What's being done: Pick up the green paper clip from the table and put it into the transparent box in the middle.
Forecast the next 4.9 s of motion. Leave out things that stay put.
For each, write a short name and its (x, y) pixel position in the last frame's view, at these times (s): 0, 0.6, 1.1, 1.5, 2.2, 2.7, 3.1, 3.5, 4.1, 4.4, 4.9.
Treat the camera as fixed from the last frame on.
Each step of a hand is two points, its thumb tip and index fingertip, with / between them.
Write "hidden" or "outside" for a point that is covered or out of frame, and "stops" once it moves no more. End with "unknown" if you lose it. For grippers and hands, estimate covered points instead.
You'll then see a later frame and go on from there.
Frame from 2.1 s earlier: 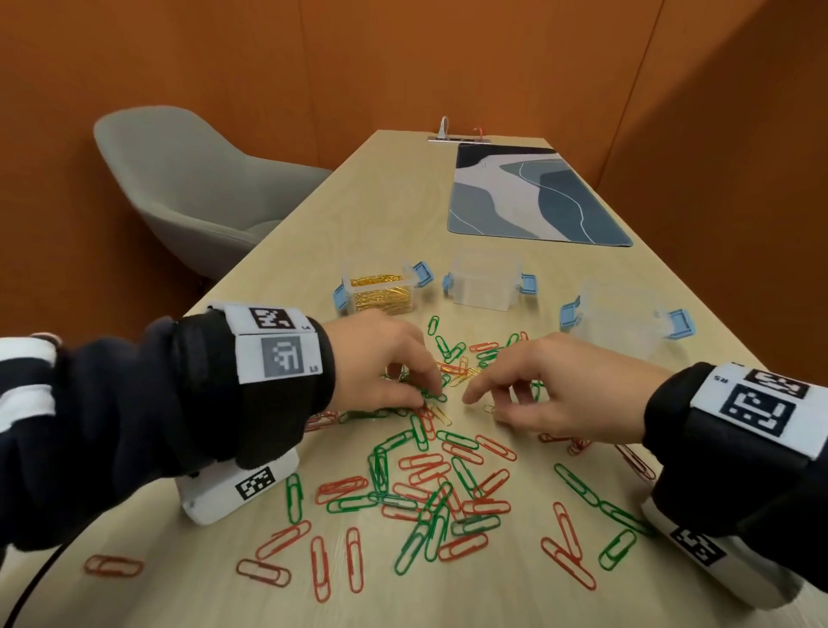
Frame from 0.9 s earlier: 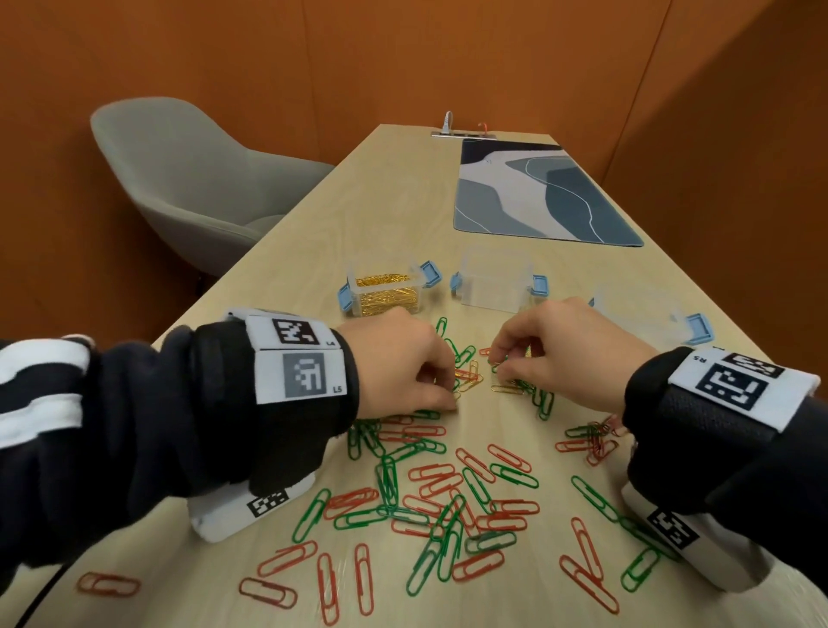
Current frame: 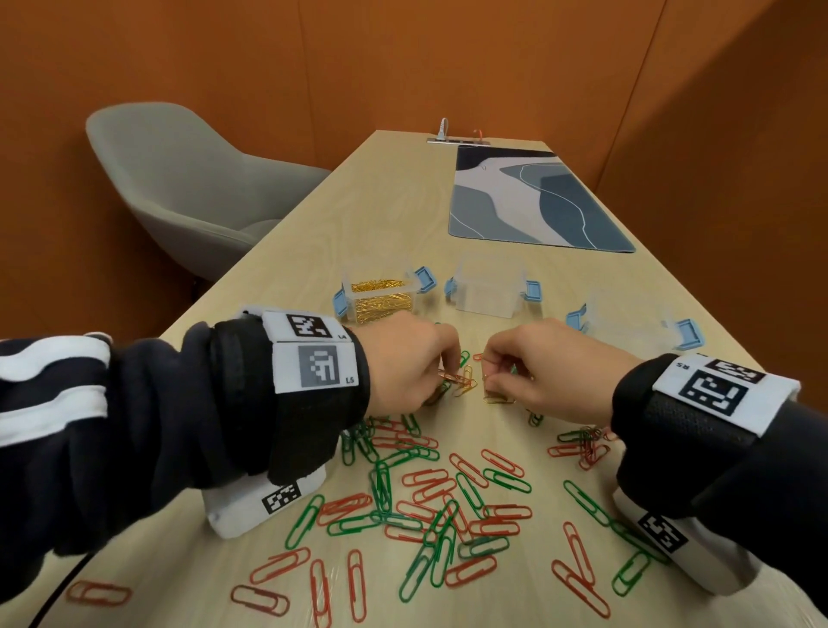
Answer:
gold paper clip: (497, 400) (493, 401) (490, 381) hidden hidden hidden hidden hidden hidden hidden hidden
left hand: (443, 365)/(461, 369) (434, 331)/(438, 339) (400, 341)/(414, 365) (428, 392)/(426, 394) (432, 413)/(423, 407) (439, 418)/(431, 411) (433, 369)/(414, 381) (418, 347)/(405, 353) (447, 378)/(435, 381) (451, 393)/(445, 386) (455, 420)/(430, 414)
right hand: (483, 377)/(485, 386) (495, 404)/(484, 393) (475, 390)/(478, 393) (463, 393)/(452, 396) (486, 387)/(477, 384) (495, 366)/(486, 386) (481, 397)/(490, 406) (478, 354)/(448, 344) (473, 378)/(481, 386) (463, 376)/(441, 364) (465, 388)/(456, 381)

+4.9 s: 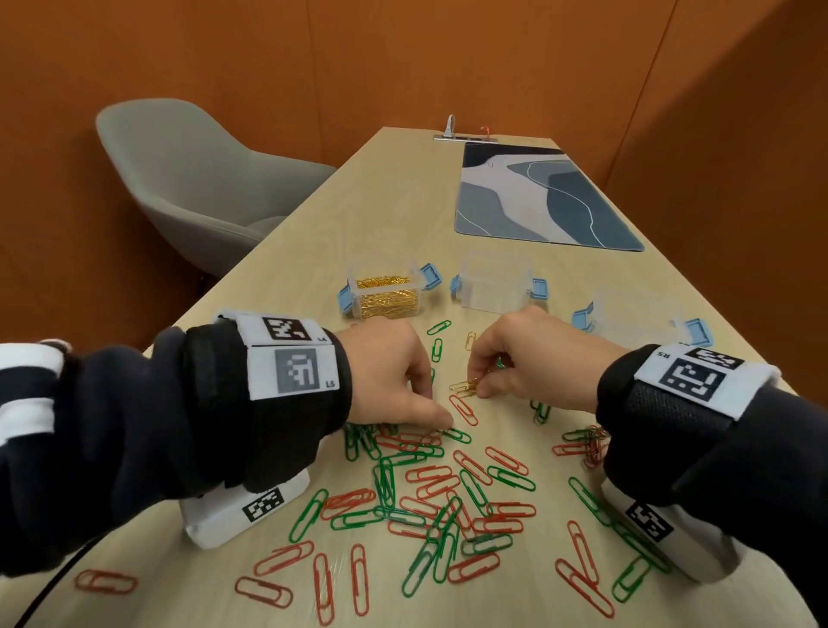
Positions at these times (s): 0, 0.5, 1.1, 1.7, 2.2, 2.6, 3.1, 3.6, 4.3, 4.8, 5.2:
gold paper clip: (471, 341) (471, 341) (471, 341) (471, 341) (471, 341) (471, 341) (471, 341) (468, 340) (462, 330) (457, 322) hidden
left hand: (459, 417)/(434, 410) (425, 369)/(412, 385) (447, 428)/(439, 419) (427, 347)/(413, 350) (467, 334)/(478, 355) (429, 229)/(428, 251) (411, 368)/(414, 363) (409, 334)/(416, 346) (407, 402)/(405, 398) (433, 331)/(448, 349) (408, 238)/(419, 259)
right hand: (469, 385)/(461, 378) (470, 389)/(477, 395) (457, 376)/(430, 366) (466, 388)/(473, 392) (441, 351)/(455, 345) (494, 401)/(511, 391) (495, 374)/(492, 377) (479, 326)/(455, 323) (478, 351)/(482, 360) (460, 318)/(463, 327) (528, 333)/(520, 336)

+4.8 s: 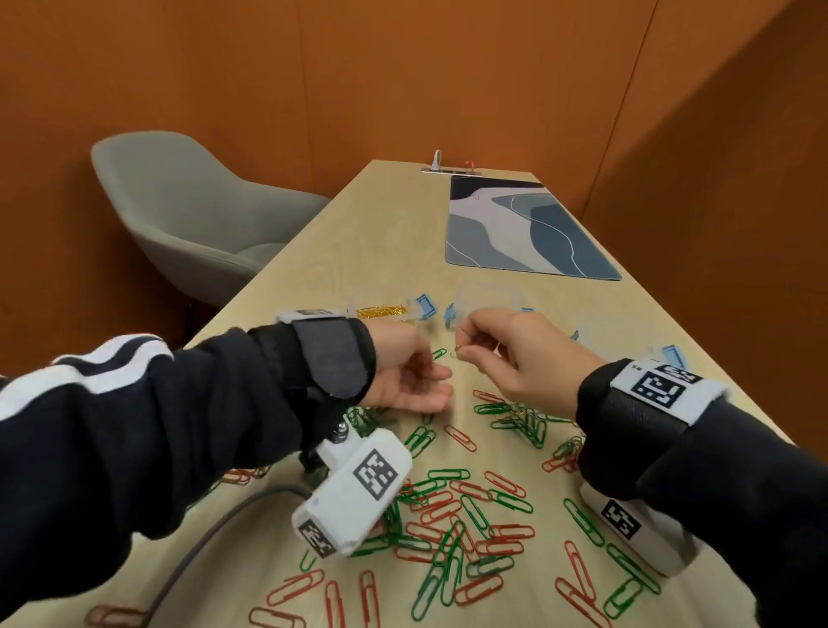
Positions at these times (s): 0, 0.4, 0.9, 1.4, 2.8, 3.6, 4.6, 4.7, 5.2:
small bunch of gold paper clips: hidden (520, 393) (520, 393) hidden (521, 422) (495, 378) hidden hidden hidden
left hand: (431, 360)/(446, 378) (407, 272)/(418, 293) (492, 401)/(493, 392) (505, 423)/(501, 416) (494, 430)/(491, 414) (497, 351)/(517, 367) (443, 362)/(440, 387) (445, 424)/(442, 430) (411, 402)/(400, 425)
right hand: (458, 348)/(460, 357) (521, 361)/(513, 364) (543, 379)/(519, 383) (525, 397)/(504, 395) (523, 419)/(517, 411) (523, 341)/(508, 343) (499, 377)/(481, 368) (498, 382)/(477, 369) (492, 384)/(472, 375)

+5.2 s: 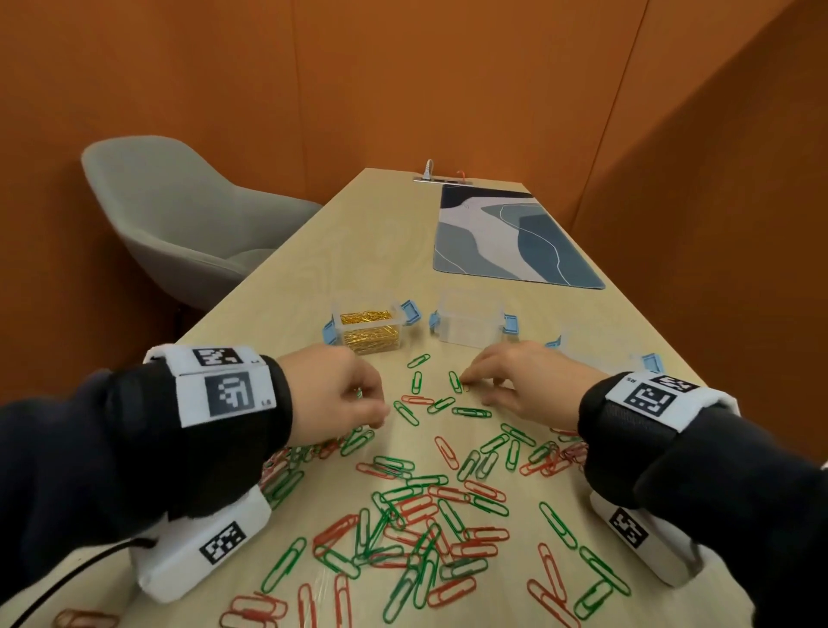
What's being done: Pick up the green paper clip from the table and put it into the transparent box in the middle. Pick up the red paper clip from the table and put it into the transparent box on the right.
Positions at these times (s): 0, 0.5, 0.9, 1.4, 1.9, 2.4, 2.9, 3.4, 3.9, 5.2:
pile of red and green paper clips: (422, 505) (422, 505) (422, 505) (422, 505) (422, 505) (422, 505) (422, 505) (418, 530) (413, 487) (410, 491)
small bunch of gold paper clips: hidden (337, 474) (323, 455) (393, 412) (429, 415) hidden hidden hidden hidden hidden
left hand: (391, 405)/(380, 429) (384, 464)/(359, 489) (373, 440)/(354, 467) (423, 396)/(434, 428) (442, 368)/(460, 396) (383, 248)/(393, 270) outside/(132, 587) (276, 626)/(285, 570) (250, 390)/(245, 376) (336, 426)/(312, 445)
right hand: (473, 389)/(454, 380) (476, 397)/(464, 392) (473, 395)/(457, 387) (464, 401)/(456, 402) (433, 394)/(402, 341) (532, 454)/(533, 411) outside/(621, 499) outside/(603, 571) (536, 442)/(541, 411) (450, 471)/(474, 447)

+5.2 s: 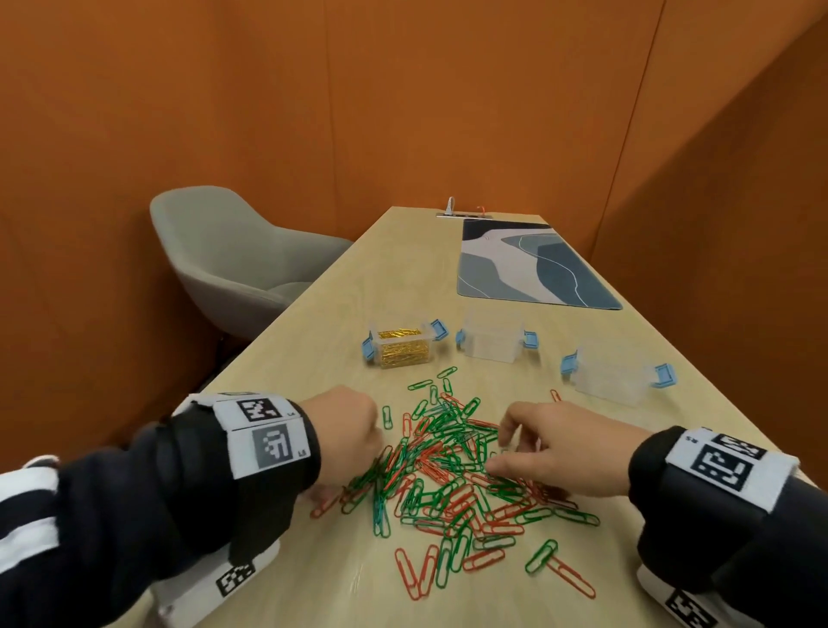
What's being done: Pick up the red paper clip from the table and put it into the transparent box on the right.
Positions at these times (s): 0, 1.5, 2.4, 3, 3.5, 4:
bunch of green paper clips: hidden (406, 390) (401, 390) (398, 389) (423, 384) (364, 402)
left hand: (379, 423)/(357, 441) (420, 349)/(428, 375) (405, 413)/(399, 409) (414, 374)/(416, 380) (446, 369)/(450, 381) (409, 400)/(394, 416)
right hand: (480, 459)/(500, 443) (480, 421)/(474, 406) (451, 404)/(456, 408) (457, 369)/(459, 373) (498, 335)/(485, 333) (504, 366)/(495, 330)

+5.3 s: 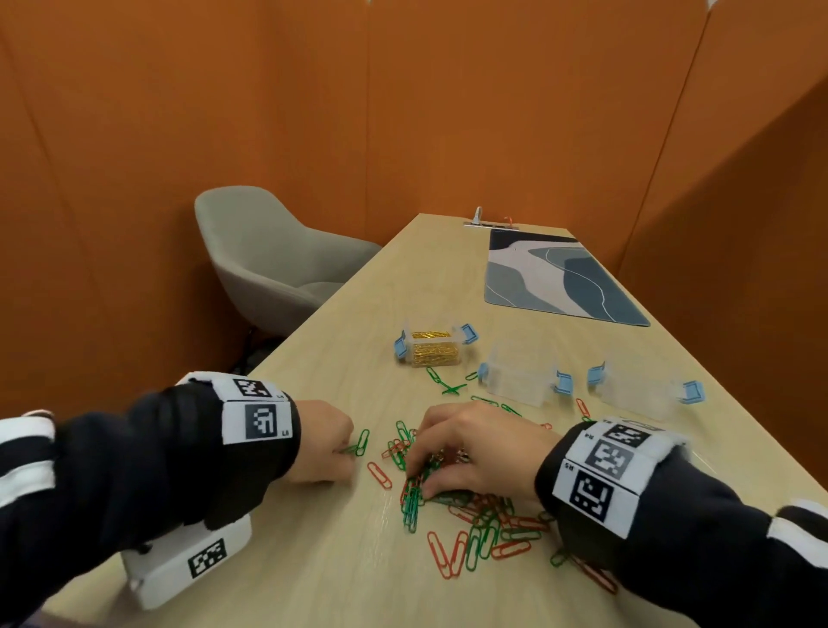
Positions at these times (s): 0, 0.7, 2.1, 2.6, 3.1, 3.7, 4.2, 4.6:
bunch of green paper clips: hidden (419, 398) (522, 382) stops
small bunch of green paper clips: hidden (413, 491) (413, 491) (427, 484) (425, 431) (418, 407) (413, 387) (408, 371)
left hand: (351, 461)/(330, 460) (449, 361)/(459, 400) (383, 501)/(390, 483) (434, 489)/(437, 470) (420, 441)/(427, 438) (429, 419)/(419, 430) (466, 442)/(458, 433) (412, 371)/(401, 374)
right hand: (414, 487)/(400, 471) (496, 397)/(479, 393) (481, 478)/(464, 437) (454, 510)/(429, 470) (467, 423)/(446, 416) (494, 424)/(478, 442) (468, 469)/(462, 418) (468, 435)/(467, 421)

